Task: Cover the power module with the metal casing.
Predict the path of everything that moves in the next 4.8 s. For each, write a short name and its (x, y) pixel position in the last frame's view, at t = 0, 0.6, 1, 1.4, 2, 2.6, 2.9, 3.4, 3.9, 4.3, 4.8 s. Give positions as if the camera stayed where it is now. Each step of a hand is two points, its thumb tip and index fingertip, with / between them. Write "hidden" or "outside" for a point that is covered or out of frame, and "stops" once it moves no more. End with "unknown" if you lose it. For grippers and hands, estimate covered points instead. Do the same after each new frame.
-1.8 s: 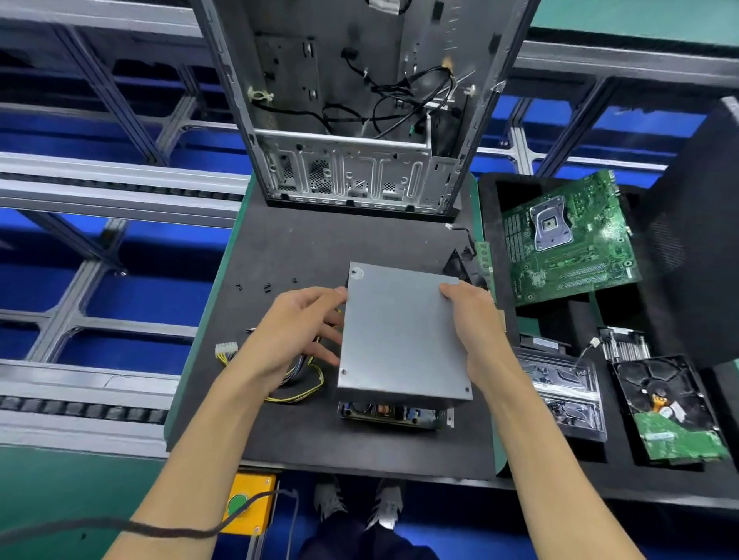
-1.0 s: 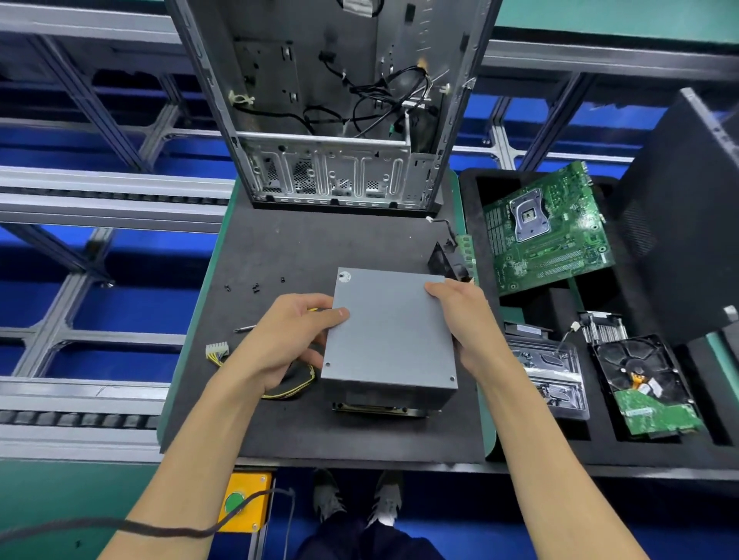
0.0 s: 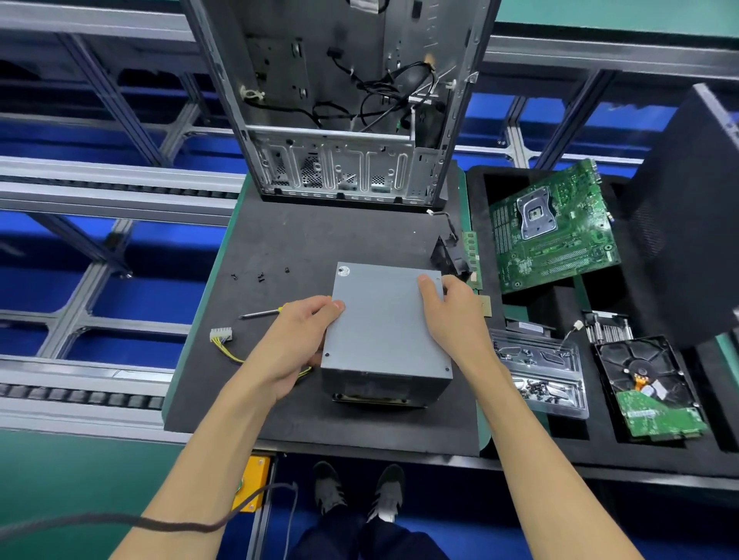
grey metal casing cover: (387, 330) (387, 330) (389, 330) (387, 341) (394, 327) (389, 332) (391, 334) (391, 333) (394, 328) (398, 328) (402, 327)
left hand: (339, 302)/(358, 316) (323, 371)/(329, 367) (303, 361)/(323, 370) (309, 343)/(328, 349) (338, 332)/(341, 330) (342, 332)/(348, 335) (345, 332)/(349, 335) (333, 331)/(345, 349) (327, 381)/(334, 384) (337, 387)/(342, 393) (339, 382)/(341, 390)
right hand: (424, 274)/(429, 304) (424, 276)/(441, 307) (415, 276)/(439, 307) (413, 283)/(433, 314) (436, 271)/(432, 307) (430, 280)/(440, 320) (430, 286)/(440, 318) (428, 283)/(443, 311) (427, 282)/(443, 310) (427, 278)/(446, 302) (427, 277)/(445, 303)

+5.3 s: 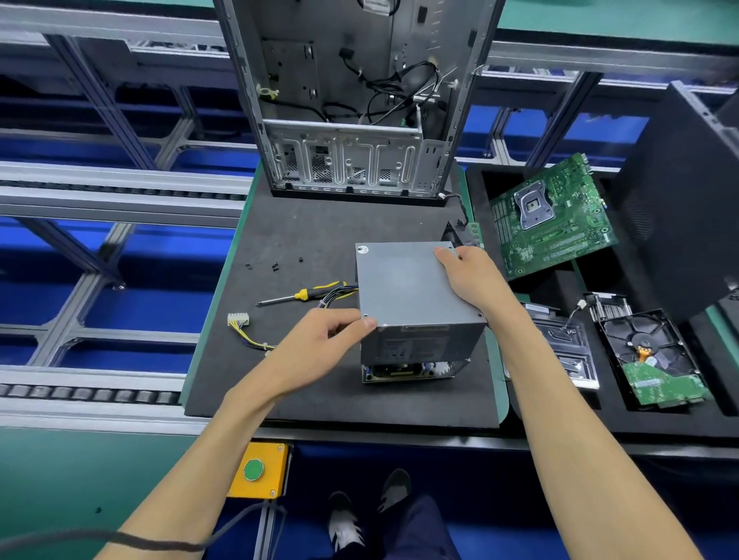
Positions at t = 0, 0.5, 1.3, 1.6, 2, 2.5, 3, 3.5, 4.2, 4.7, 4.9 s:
grey metal casing cover: (417, 298) (424, 293) (418, 285) (417, 305) (417, 305) (423, 297) (395, 255) (404, 305) (425, 233) (414, 287) (419, 293)
left hand: (374, 319)/(357, 351) (377, 317)/(385, 339) (368, 293)/(374, 279) (381, 313)/(381, 302) (374, 298)/(375, 300) (374, 287)/(386, 289) (339, 231)/(357, 237) (415, 216)/(389, 236) (379, 210)/(380, 240) (374, 298)/(372, 299) (380, 303)/(377, 305)
right hand: (438, 245)/(448, 267) (448, 243)/(456, 266) (444, 234)/(443, 255) (444, 259)/(450, 286) (444, 257)/(462, 282) (447, 244)/(461, 269) (441, 224)/(451, 272) (423, 227)/(469, 255) (463, 213)/(451, 218) (445, 264)/(436, 284) (448, 257)/(444, 281)

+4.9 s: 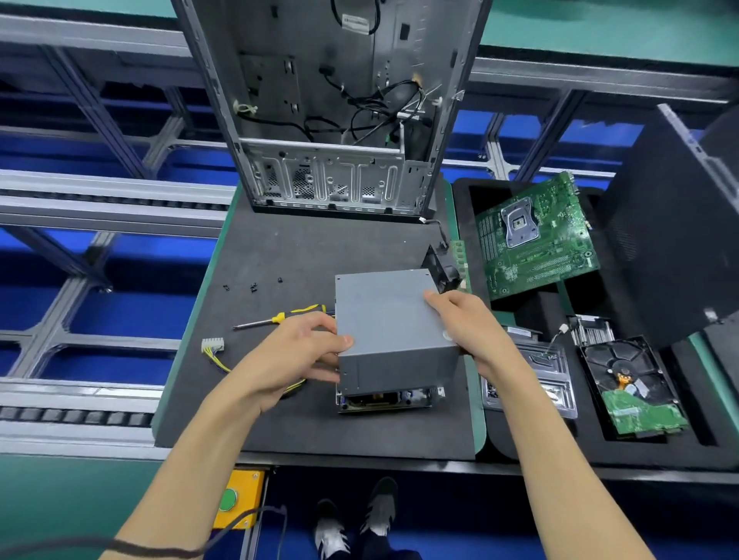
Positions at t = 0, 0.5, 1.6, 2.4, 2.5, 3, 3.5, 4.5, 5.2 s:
grey metal casing cover: (394, 327) (392, 328) (388, 336) (371, 302) (370, 303) (371, 303) (377, 308) (370, 308) (373, 314)
left hand: (351, 341)/(349, 342) (349, 338)/(347, 339) (352, 342)/(348, 342) (338, 303)/(352, 309) (339, 301)/(355, 306) (338, 309)/(352, 304) (347, 312)/(358, 303) (337, 317)/(351, 305) (345, 323)/(331, 321)
right hand: (425, 288)/(422, 310) (425, 295)/(425, 318) (462, 335)/(439, 341) (433, 312)/(409, 313) (433, 311)/(407, 317) (421, 312)/(396, 313) (421, 320)/(412, 330) (416, 313)/(400, 320) (419, 326)/(422, 313)

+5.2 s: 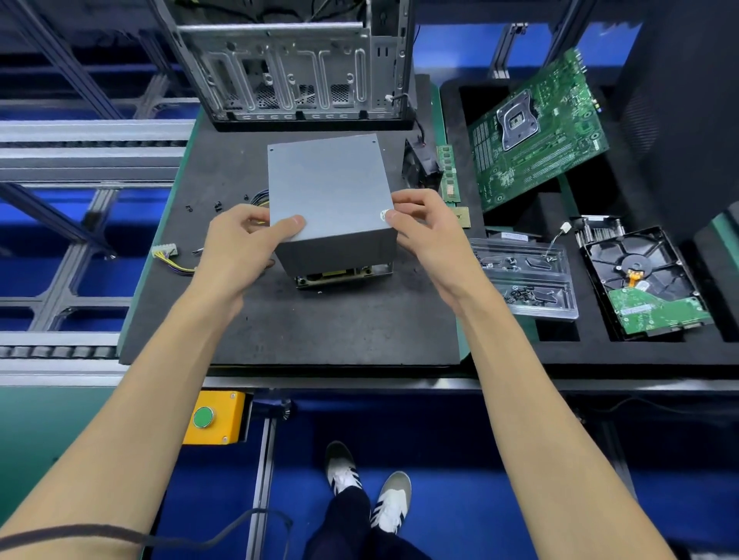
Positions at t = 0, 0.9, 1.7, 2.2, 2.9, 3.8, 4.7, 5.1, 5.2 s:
grey metal casing cover: (331, 203) (330, 196) (322, 189) (324, 184) (321, 184) (324, 186) (323, 187) (247, 130) (221, 118)
left hand: (299, 214)/(286, 217) (282, 199)/(287, 196) (272, 203)/(275, 196) (275, 193)/(279, 188) (272, 193)/(277, 185) (272, 188)/(280, 182) (272, 193)/(280, 188) (190, 173)/(213, 147) (165, 176)/(194, 144)
right hand: (384, 214)/(388, 199) (388, 197)/(382, 191) (378, 187)/(375, 183) (386, 187)/(382, 181) (380, 183)/(377, 180) (380, 184)/(379, 181) (382, 183)/(376, 182) (410, 192)/(403, 194) (407, 182)/(395, 186)

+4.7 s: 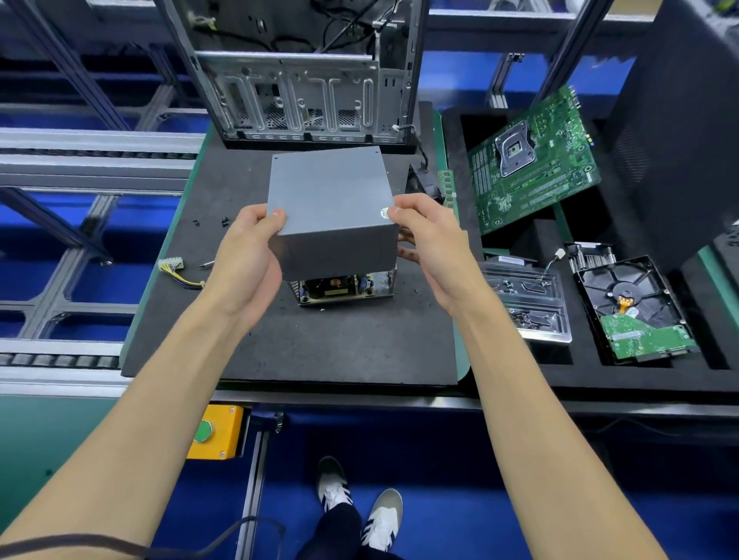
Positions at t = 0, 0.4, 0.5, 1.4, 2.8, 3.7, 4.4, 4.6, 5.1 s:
grey metal casing cover: (333, 211) (263, 157) (239, 145) (287, 211) (334, 196) (333, 198) (335, 214) stops
left hand: (283, 215)/(291, 211) (208, 196)/(230, 171) (184, 198)/(212, 168) (308, 112)/(300, 135) (267, 162)/(301, 189) (282, 187)/(296, 190) (284, 206)/(299, 210) (284, 206)/(298, 213) (291, 200)/(294, 209)
right hand: (389, 210)/(383, 208) (414, 218)/(407, 219) (412, 208)/(401, 212) (289, 138)/(310, 174) (365, 168)/(353, 186) (371, 171)/(365, 177) (358, 176)/(367, 202) (374, 173)/(386, 226) (382, 227)/(371, 257)

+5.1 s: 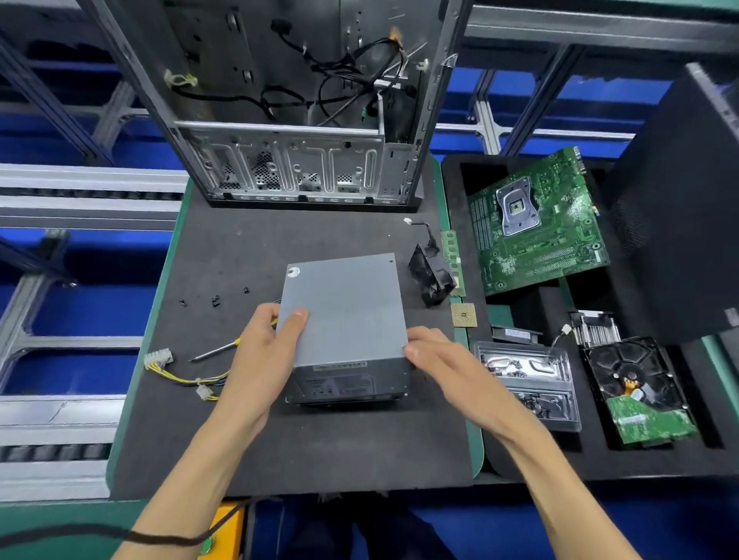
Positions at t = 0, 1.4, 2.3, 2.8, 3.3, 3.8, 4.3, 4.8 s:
grey metal casing cover: (344, 326) (344, 339) (347, 342) (346, 345) (345, 343) (341, 341) (344, 343) (337, 346)
power module circuit board in metal tray with cables: (344, 401) (344, 401) hidden hidden (306, 379) (312, 381) (308, 383) (302, 381)
left hand: (298, 307)/(300, 312) (298, 331)/(300, 325) (296, 317)/(296, 295) (283, 286)/(269, 287) (287, 296)/(299, 318) (283, 298)/(300, 307) (288, 297)/(297, 321) (292, 308)/(304, 298)
right hand: (402, 348)/(386, 368) (397, 361)/(397, 382) (379, 291)/(388, 271) (379, 277)/(387, 271) (384, 272)/(376, 282) (374, 268)/(375, 279) (381, 270)/(377, 283) (383, 271)/(384, 280)

